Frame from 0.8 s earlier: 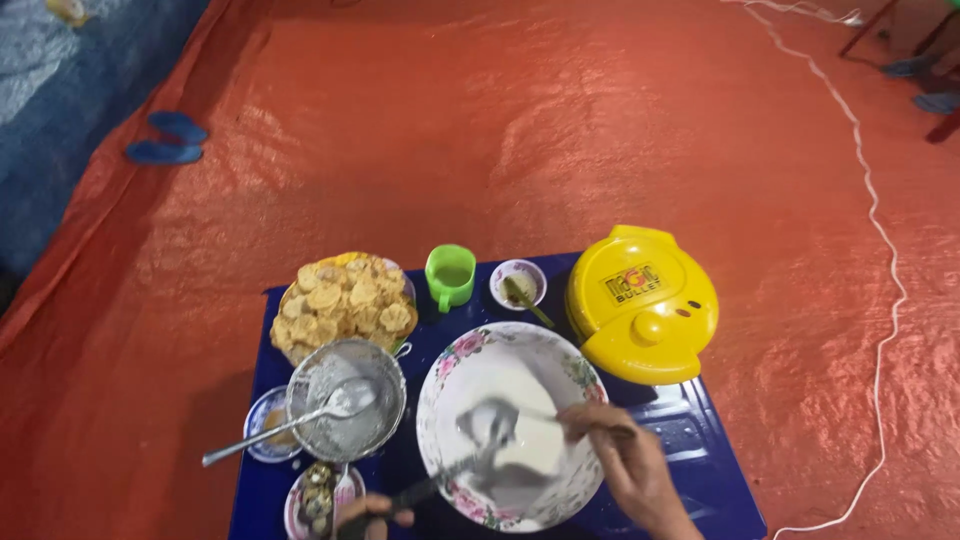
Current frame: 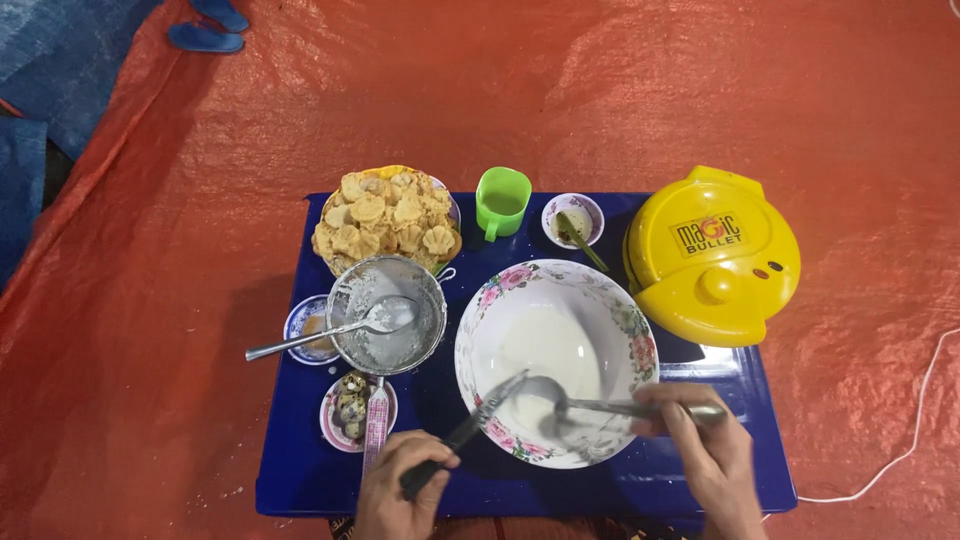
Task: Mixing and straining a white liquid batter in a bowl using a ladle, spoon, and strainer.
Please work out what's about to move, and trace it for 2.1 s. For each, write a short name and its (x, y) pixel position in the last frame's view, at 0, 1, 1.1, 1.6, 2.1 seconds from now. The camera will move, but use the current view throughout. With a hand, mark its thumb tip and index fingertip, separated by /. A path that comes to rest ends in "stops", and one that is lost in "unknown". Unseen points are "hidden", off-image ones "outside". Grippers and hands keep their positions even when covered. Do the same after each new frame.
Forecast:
metal ladle with dark handle: (607, 407) (618, 363) (608, 388) (616, 400) (629, 387)
black-handled metal fork: (468, 428) (453, 411) (457, 425) (461, 432) (423, 416)
left hand: (444, 473)/(446, 454) (438, 458)/(446, 438) (445, 462)/(452, 441) (442, 459)/(452, 441) (383, 449)/(395, 434)
right hand: (669, 405)/(651, 398) (652, 415)/(634, 401) (637, 430)/(620, 420) (668, 432)/(653, 410) (726, 424)/(724, 403)

